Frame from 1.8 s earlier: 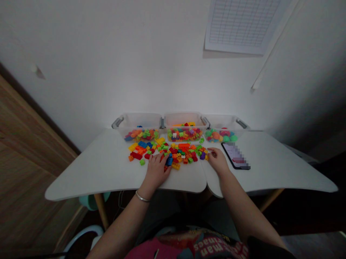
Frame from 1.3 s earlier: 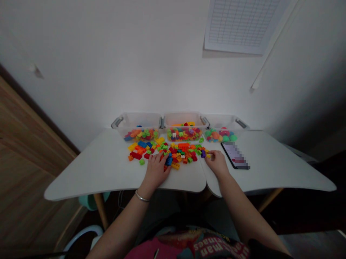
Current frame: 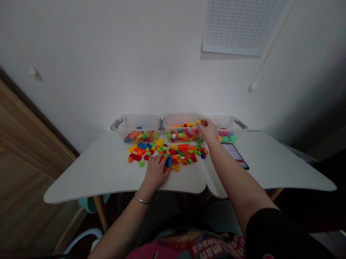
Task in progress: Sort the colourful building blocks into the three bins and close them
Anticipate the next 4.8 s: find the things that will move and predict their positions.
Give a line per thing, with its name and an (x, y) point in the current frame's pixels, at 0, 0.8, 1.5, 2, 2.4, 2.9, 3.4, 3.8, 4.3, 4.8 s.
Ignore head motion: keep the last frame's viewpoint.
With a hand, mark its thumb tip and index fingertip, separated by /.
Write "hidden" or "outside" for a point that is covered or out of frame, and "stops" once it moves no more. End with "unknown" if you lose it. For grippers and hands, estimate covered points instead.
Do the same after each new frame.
small yellow block: (207, 152) (207, 152) (207, 153) (208, 154) (214, 136) (202, 119) hidden hidden hidden hidden
right hand: (198, 123)/(199, 121) (206, 130)/(204, 129) (208, 157)/(205, 151) (207, 156)/(207, 152) (213, 138)/(214, 135) (201, 120)/(203, 118) (199, 123)/(201, 119) (202, 133)/(202, 130) (202, 156)/(204, 151) (202, 159)/(202, 153)

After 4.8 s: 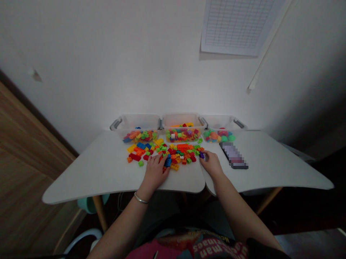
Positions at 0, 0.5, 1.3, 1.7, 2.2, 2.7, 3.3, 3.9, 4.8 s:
purple block: (202, 155) (206, 153) (197, 116) (194, 125) (194, 125) (194, 125) (194, 125) (194, 125) hidden
small orange block: hidden (201, 149) (201, 149) (201, 149) (201, 149) hidden hidden (201, 153) (198, 115)
right hand: (201, 158)/(201, 153) (202, 154)/(206, 150) (196, 120)/(200, 111) (196, 122)/(196, 116) (201, 134)/(200, 129) (201, 155)/(199, 150) (204, 157)/(198, 149) (201, 155)/(200, 152) (197, 116)/(200, 112)

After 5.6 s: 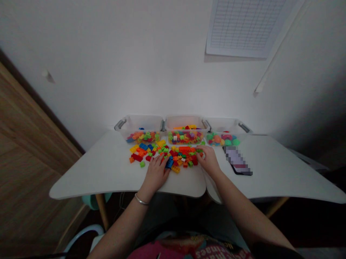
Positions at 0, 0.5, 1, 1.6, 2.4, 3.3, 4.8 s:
red block: (195, 162) (196, 161) (197, 162) (197, 159) (197, 159) (199, 156) (203, 166)
right hand: (197, 154)/(195, 150) (196, 164)/(192, 155) (196, 163)/(193, 155) (195, 160)/(193, 154) (197, 161)/(193, 154) (197, 155)/(194, 150) (201, 147)/(200, 142)

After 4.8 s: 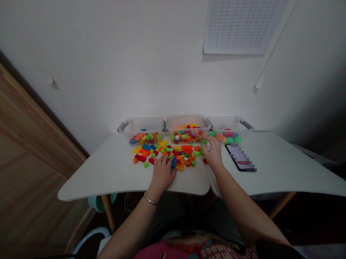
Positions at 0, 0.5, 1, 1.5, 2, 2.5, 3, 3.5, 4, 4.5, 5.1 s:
lime green block: hidden (197, 156) (198, 157) (204, 139) (188, 127) hidden hidden hidden hidden hidden hidden
small orange block: hidden hidden hidden hidden hidden hidden (207, 154) (210, 155) (214, 152) (212, 123) hidden
right hand: (203, 144)/(202, 139) (198, 159)/(196, 153) (198, 159)/(197, 157) (202, 141)/(205, 137) (190, 124)/(191, 124) (204, 131)/(202, 128) (210, 156)/(207, 151) (210, 157)/(208, 153) (213, 153)/(214, 149) (211, 124)/(212, 122) (202, 127)/(200, 127)

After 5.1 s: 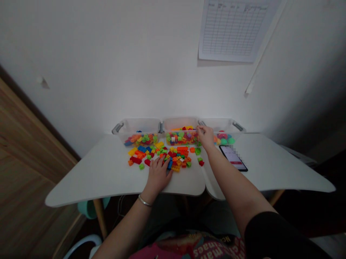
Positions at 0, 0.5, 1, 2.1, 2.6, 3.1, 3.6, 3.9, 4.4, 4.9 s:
lime green block: (198, 153) (198, 153) (200, 154) (204, 155) (208, 141) (199, 128) hidden hidden hidden hidden
right hand: (197, 128)/(196, 129) (205, 151)/(201, 148) (205, 155)/(199, 152) (201, 154)/(203, 155) (206, 142)/(207, 138) (201, 128)/(200, 126) (202, 134)/(201, 130) (207, 152)/(200, 148) (209, 157)/(202, 151) (205, 155)/(203, 152)

